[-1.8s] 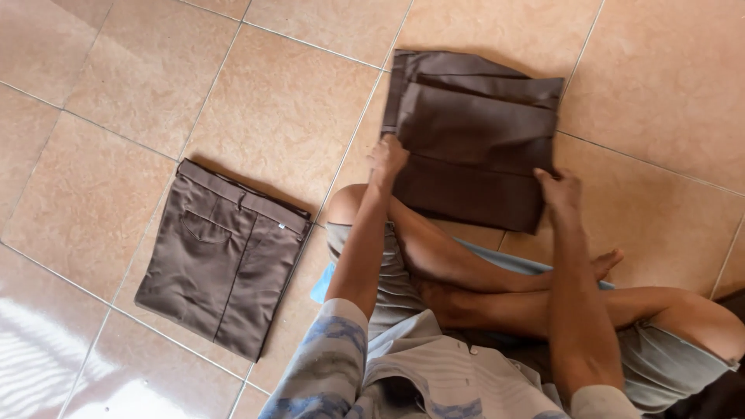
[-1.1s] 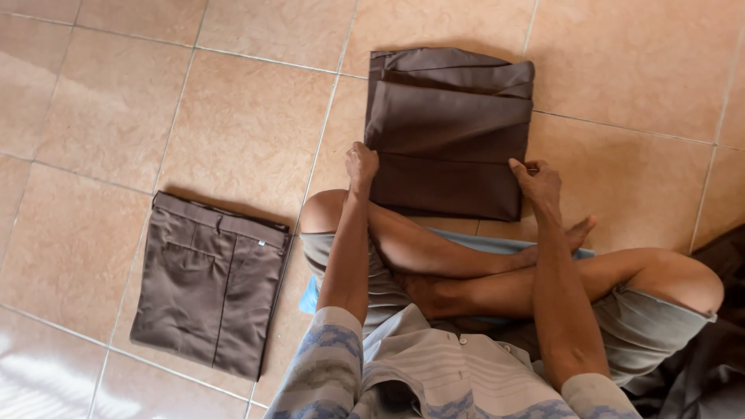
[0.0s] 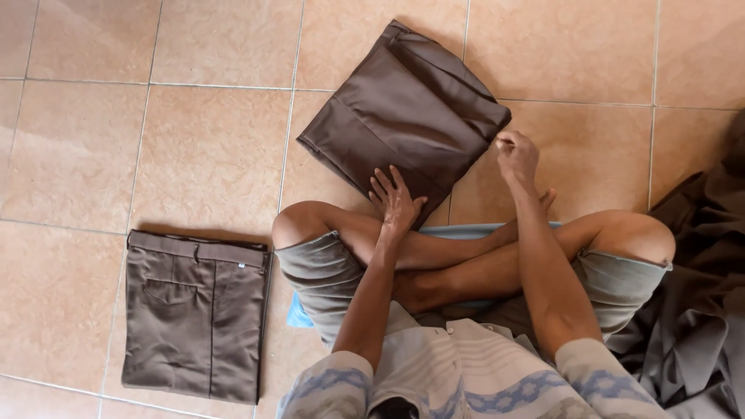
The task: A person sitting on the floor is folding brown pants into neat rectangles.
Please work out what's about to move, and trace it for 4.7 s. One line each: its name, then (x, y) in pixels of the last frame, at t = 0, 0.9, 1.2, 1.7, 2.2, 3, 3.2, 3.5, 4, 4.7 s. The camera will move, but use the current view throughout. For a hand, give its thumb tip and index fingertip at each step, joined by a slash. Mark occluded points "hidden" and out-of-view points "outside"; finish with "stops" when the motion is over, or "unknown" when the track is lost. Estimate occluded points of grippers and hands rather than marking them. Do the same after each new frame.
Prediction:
folded brown pants: (405, 122) (408, 124) (408, 124) (425, 125) (443, 131) (451, 129) (467, 121) (462, 128) (412, 106) (427, 115)
left hand: (426, 200)/(392, 166) (423, 205)/(390, 167) (424, 206)/(389, 168) (444, 213)/(414, 178) (384, 153)/(372, 129) (382, 157)/(364, 145) (408, 161)/(394, 144) (435, 188)/(416, 173) (420, 185)/(405, 161) (356, 159)/(346, 156)
right hand: (498, 147)/(496, 141) (525, 117)/(525, 117) (534, 120)/(529, 125) (477, 154)/(495, 156) (467, 162)/(497, 138) (467, 151)/(496, 132) (409, 126)/(432, 136) (424, 141)/(429, 138) (428, 84)/(425, 52) (486, 152)/(505, 152)

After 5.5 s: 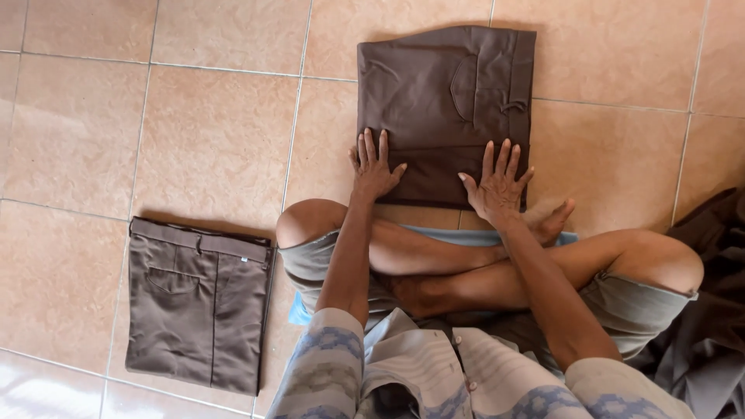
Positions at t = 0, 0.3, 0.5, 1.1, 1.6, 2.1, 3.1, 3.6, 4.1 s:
folded brown pants: (445, 119) (444, 124) (444, 126) (457, 127) (456, 126) (456, 122) (416, 121) (418, 122) (425, 133)
left hand: (405, 170)/(382, 136) (394, 160)/(375, 135) (370, 160)/(354, 154) (401, 187)/(393, 190) (351, 125)/(351, 137) (350, 121)/(348, 127) (387, 154)/(350, 133) (404, 162)/(354, 132) (408, 167)/(362, 126)
right hand: (463, 177)/(490, 146) (492, 168)/(526, 151) (505, 171)/(526, 167) (404, 219)/(419, 201) (431, 239)/(434, 226) (429, 235)/(431, 229) (491, 163)/(502, 165) (478, 163)/(507, 150) (444, 176)/(473, 144)

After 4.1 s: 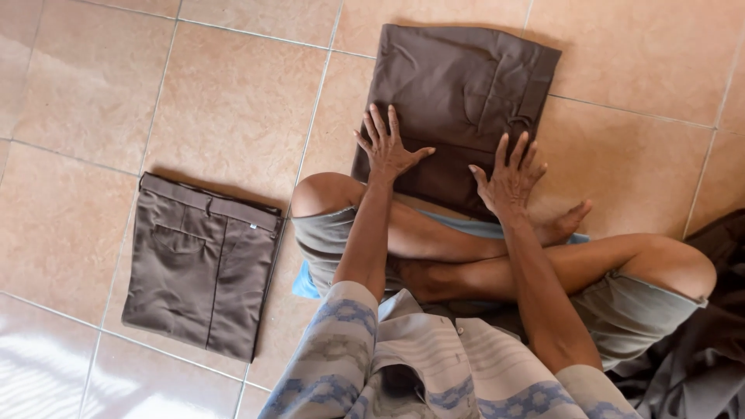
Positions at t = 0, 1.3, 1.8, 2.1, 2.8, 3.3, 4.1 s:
folded brown pants: (456, 119) (467, 123) (466, 125) (459, 134) (264, 220) (115, 354) (141, 330)
left hand: (435, 154)/(391, 106) (391, 133)/(366, 123) (389, 134)/(373, 127) (388, 137)/(371, 119) (236, 204)/(222, 198) (114, 401)/(98, 403) (178, 394)/(162, 403)
right hand: (472, 166)/(506, 135) (521, 149)/(537, 159) (518, 150)/(538, 153) (522, 146)/(534, 142) (408, 113)/(407, 104) (199, 252)/(198, 239) (203, 294)/(194, 270)

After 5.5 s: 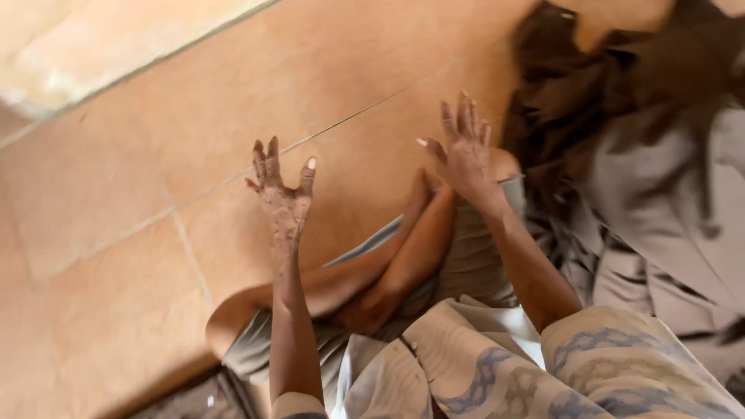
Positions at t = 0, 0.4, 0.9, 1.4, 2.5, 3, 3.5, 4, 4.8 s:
loose brown pants: hidden outside outside outside (585, 70) (369, 154) (328, 171) (328, 190) (323, 203)
left hand: (316, 165)/(275, 141) (607, 137)/(587, 70) (686, 218)/(686, 159) (724, 219)/(646, 190) (496, 110)/(498, 84) (306, 221)/(292, 219) (384, 225)/(341, 206) (318, 231)/(320, 222) (296, 228)/(295, 225)
right hand: (420, 144)/(442, 105) (643, 208)/outside (654, 251)/outside (628, 251)/(641, 243) (576, 112)/(566, 87) (362, 176)/(348, 148) (369, 163)/(381, 140) (351, 215)/(379, 226) (369, 190)/(374, 181)

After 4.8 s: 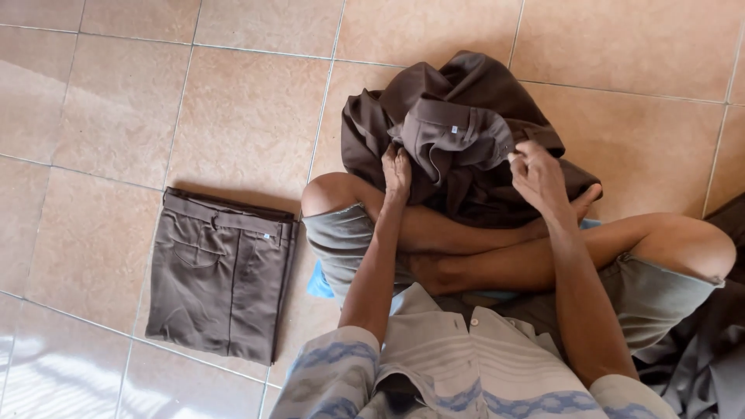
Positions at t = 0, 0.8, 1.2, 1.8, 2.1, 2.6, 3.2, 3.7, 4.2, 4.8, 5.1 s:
left hand: (406, 144)/(404, 139) (478, 124)/(474, 95) (490, 167)/(486, 127) (346, 123)/(356, 129) (349, 131)/(360, 143) (427, 128)/(418, 123) (381, 121)/(384, 125) (443, 139)/(437, 141) (405, 125)/(404, 127) (442, 144)/(434, 150) (441, 147)/(435, 154)
right hand: (507, 159)/(519, 154) (494, 157)/(494, 144) (497, 159)/(494, 150) (505, 167)/(516, 156) (485, 207)/(501, 183) (471, 225)/(470, 220) (532, 180)/(526, 159) (502, 199)/(500, 186) (526, 186)/(522, 167) (570, 191)/(540, 164) (528, 183)/(521, 149)

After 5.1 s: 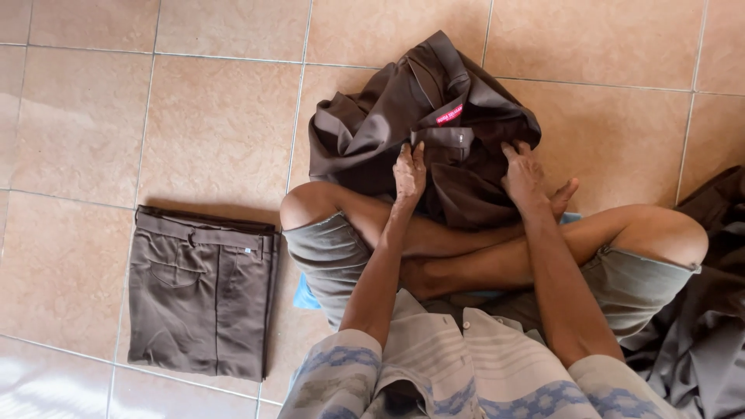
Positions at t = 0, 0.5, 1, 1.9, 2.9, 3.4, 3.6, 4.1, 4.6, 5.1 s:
loose brown pants: (428, 133) (423, 141) (408, 157) (405, 158) (462, 127) (482, 115) (484, 112) (493, 114) (482, 111) (483, 108)
left hand: (420, 146)/(416, 153) (374, 99)/(369, 93) (433, 132)/(426, 117) (436, 149)/(429, 139) (272, 106)/(276, 112) (274, 131)/(279, 139) (271, 134)/(267, 143) (269, 135)/(258, 146) (273, 133)/(267, 143) (269, 134)/(272, 143)
right hand: (510, 176)/(500, 143) (516, 131)/(513, 131) (480, 162)/(483, 141) (448, 138)/(440, 123) (536, 148)/(552, 127) (553, 154)/(559, 149) (552, 151)/(570, 153) (554, 109)/(553, 107) (504, 168)/(498, 154) (485, 161)/(493, 150)

